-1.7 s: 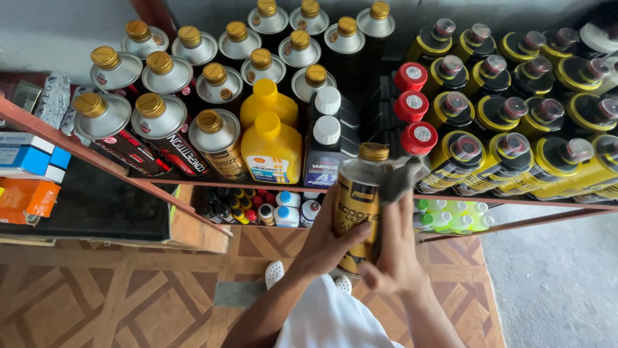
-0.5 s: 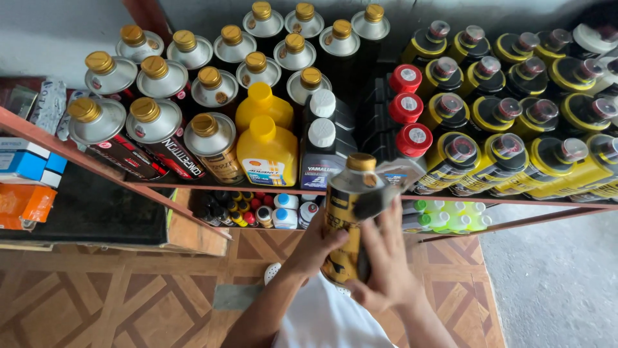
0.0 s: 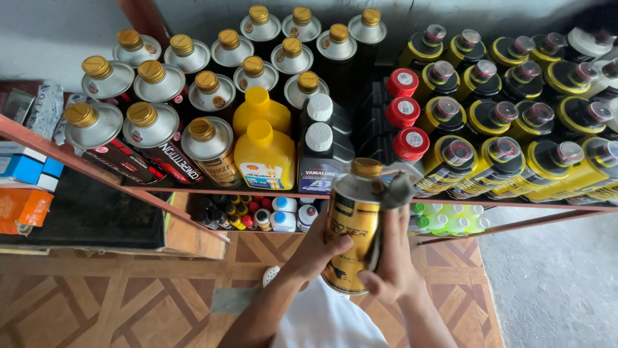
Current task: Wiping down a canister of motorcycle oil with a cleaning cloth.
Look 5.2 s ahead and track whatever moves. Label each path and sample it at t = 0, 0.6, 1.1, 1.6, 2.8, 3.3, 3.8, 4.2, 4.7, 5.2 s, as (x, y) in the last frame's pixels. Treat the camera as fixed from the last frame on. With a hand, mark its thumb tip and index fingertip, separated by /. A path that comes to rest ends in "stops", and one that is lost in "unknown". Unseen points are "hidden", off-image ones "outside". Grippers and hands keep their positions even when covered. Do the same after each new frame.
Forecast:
gold motorcycle oil canister: (354, 228) (351, 224) (368, 221) (365, 198) (334, 213) (362, 222) (357, 221) (337, 214) (335, 211) (332, 214)
dark grey cleaning cloth: (392, 200) (390, 202) (396, 259) (397, 233) (360, 244) (393, 253) (391, 224) (368, 244) (368, 248) (371, 232)
left hand: (352, 243)/(355, 203) (345, 238)/(357, 210) (355, 244)/(362, 200) (373, 230)/(356, 172) (326, 230)/(331, 196) (348, 244)/(353, 195) (360, 243)/(347, 193) (336, 229)/(340, 197) (324, 226)/(339, 202) (314, 224)/(336, 200)
right hand: (360, 278)/(380, 198) (359, 278)/(381, 204) (340, 275)/(402, 240) (339, 252)/(398, 231) (334, 306)/(352, 247) (336, 269)/(399, 254) (359, 285)/(385, 220) (356, 309)/(363, 245) (357, 316)/(363, 255) (345, 308)/(368, 234)

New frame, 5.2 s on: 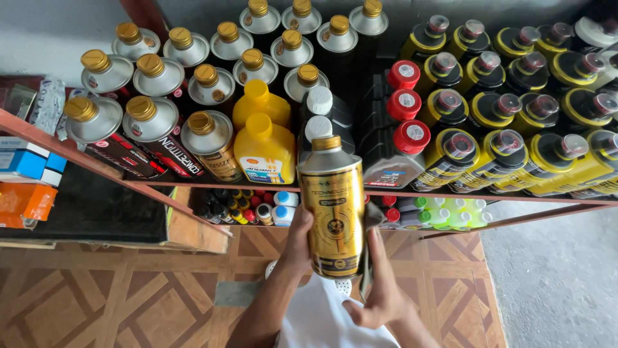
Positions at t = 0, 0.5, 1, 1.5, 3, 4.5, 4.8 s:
gold motorcycle oil canister: (332, 210) (371, 202) (366, 211) (361, 210) (354, 189) (334, 212) (342, 213)
dark grey cleaning cloth: (372, 227) (395, 246) (405, 185) (400, 188) (381, 227) (369, 234) (354, 213)
left hand: (315, 219)/(337, 196) (360, 231)/(350, 165) (369, 232)/(350, 170) (356, 225)/(351, 174) (363, 228)/(346, 166) (312, 232)/(332, 199) (321, 229)/(343, 202)
right hand: (345, 303)/(368, 230) (339, 261)/(404, 227) (369, 261)/(401, 185) (368, 264)/(394, 192) (329, 261)/(384, 232) (349, 307)/(366, 243) (350, 290)/(346, 224)

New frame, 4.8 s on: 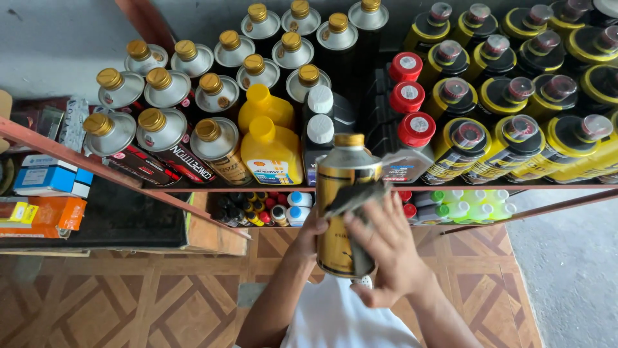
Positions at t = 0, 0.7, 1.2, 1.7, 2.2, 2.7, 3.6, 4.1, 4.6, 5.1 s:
gold motorcycle oil canister: (348, 208) (360, 189) (349, 211) (347, 208) (323, 177) (326, 180) (330, 218) (329, 217) (336, 214) (333, 222)
dark grey cleaning cloth: (357, 208) (399, 219) (384, 179) (385, 200) (364, 223) (365, 229) (348, 160) (376, 166) (359, 199) (319, 187)
left hand: (327, 225)/(349, 196) (356, 225)/(347, 164) (359, 240)/(346, 180) (342, 240)/(342, 177) (343, 217)/(324, 153) (341, 223)/(310, 155) (338, 256)/(322, 185) (339, 257)/(324, 192) (351, 258)/(327, 183) (347, 256)/(329, 189)
right hand: (357, 285)/(350, 219) (344, 246)/(405, 219) (357, 272)/(378, 184) (373, 257)/(388, 165) (384, 345)/(338, 244) (386, 238)/(343, 204) (373, 206)/(347, 174) (386, 190)/(379, 180) (348, 254)/(351, 208) (321, 221)/(327, 201)

